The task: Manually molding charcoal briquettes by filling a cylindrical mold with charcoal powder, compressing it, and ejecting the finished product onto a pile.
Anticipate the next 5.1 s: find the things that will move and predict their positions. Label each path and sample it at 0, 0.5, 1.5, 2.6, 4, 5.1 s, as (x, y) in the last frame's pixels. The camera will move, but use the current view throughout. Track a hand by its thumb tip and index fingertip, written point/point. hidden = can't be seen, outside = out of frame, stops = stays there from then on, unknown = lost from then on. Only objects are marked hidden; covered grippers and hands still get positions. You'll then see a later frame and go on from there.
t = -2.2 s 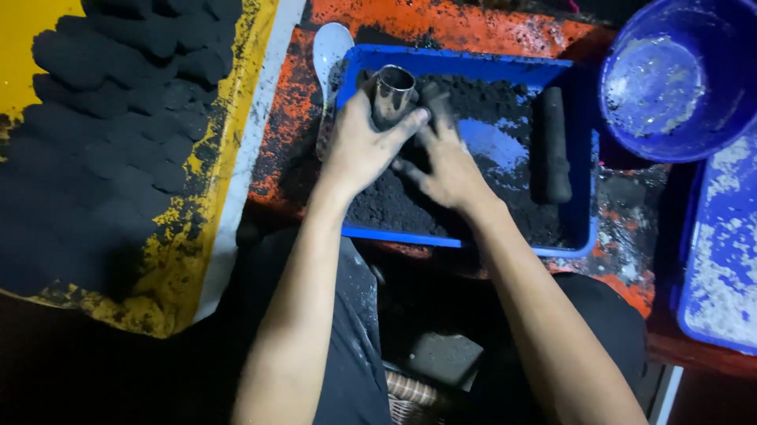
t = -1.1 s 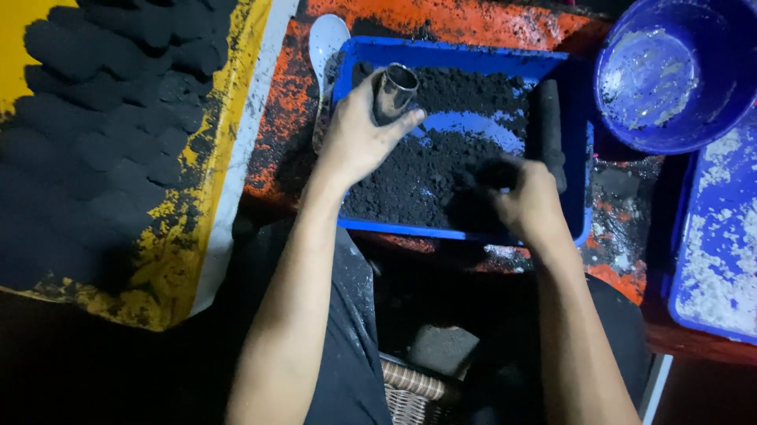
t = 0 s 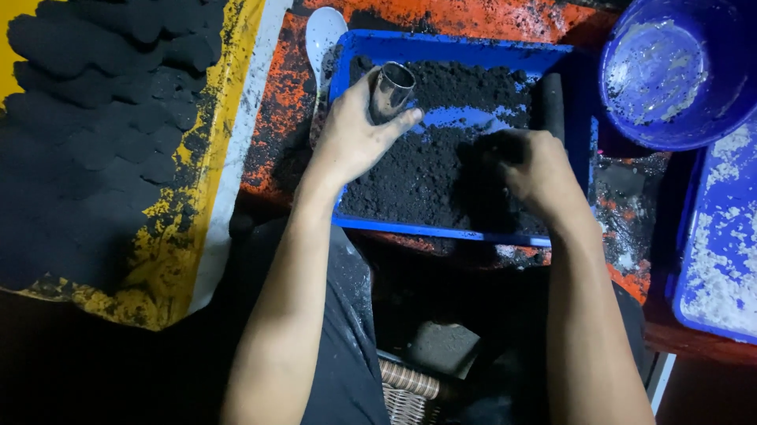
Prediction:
metal cylindrical mold: (393, 90) (396, 92) (377, 82) (391, 90) (397, 97) (377, 84)
left hand: (421, 115)/(406, 86) (426, 116)/(409, 91) (409, 99)/(389, 97) (423, 108)/(402, 89) (409, 120)/(397, 96) (402, 98)/(381, 84)
right hand: (498, 164)/(487, 155) (459, 122)/(503, 70) (437, 143)/(444, 140) (518, 143)/(527, 155) (497, 128)/(496, 113) (389, 210)/(366, 179)

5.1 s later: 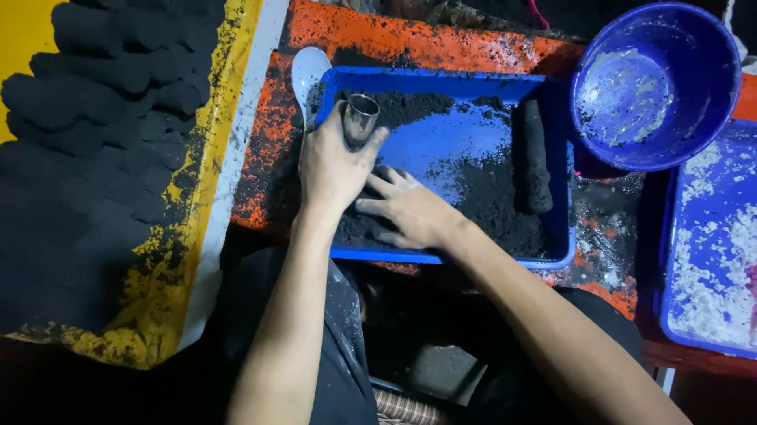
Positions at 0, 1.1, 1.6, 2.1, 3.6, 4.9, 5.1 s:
right hand: (378, 236)/(354, 207) (476, 131)/(480, 120) (482, 133)/(489, 115) (432, 157)/(457, 95) (387, 224)/(407, 146) (366, 235)/(370, 159) (381, 211)/(370, 184)

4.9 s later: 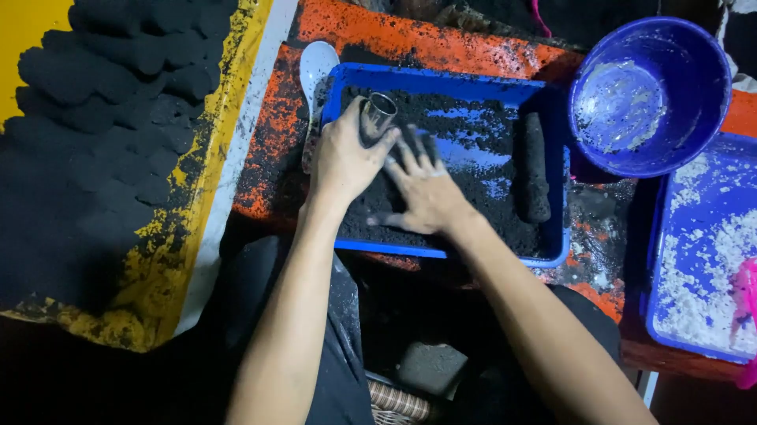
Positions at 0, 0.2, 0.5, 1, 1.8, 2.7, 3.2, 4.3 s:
metal cylindrical mold: (377, 117) (376, 115) (378, 115) (380, 116) (378, 113) (391, 128) (446, 166) (443, 168)
left hand: (393, 134)/(376, 117) (392, 131)/(376, 112) (393, 134)/(373, 116) (396, 137)/(378, 115) (397, 132)/(378, 112) (415, 144)/(397, 126) (468, 186)/(454, 155) (439, 193)/(444, 170)
right hand: (369, 225)/(376, 152) (383, 204)/(374, 177) (429, 188)/(432, 186) (504, 219)/(507, 184) (426, 229)/(441, 142) (454, 101)/(448, 104) (552, 60)/(515, 84) (524, 88)/(484, 110)

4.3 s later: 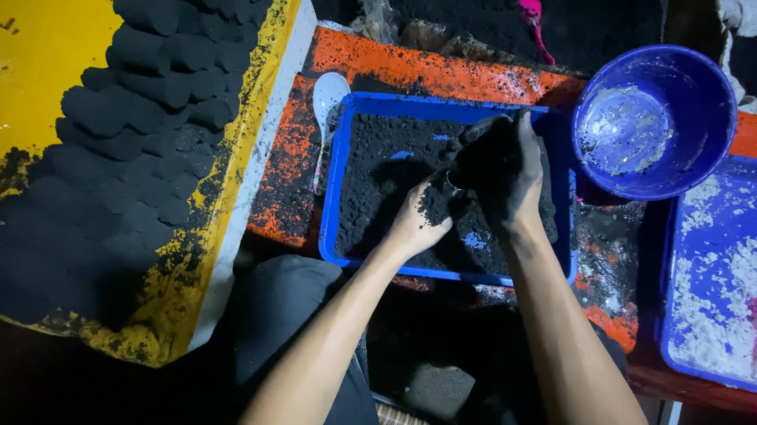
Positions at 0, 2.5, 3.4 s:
left hand: (446, 213)/(451, 191) (450, 213)/(445, 180) (449, 219)/(445, 174)
right hand: (524, 116)/(487, 136) (562, 137)/(568, 64) (442, 235)/(445, 214)

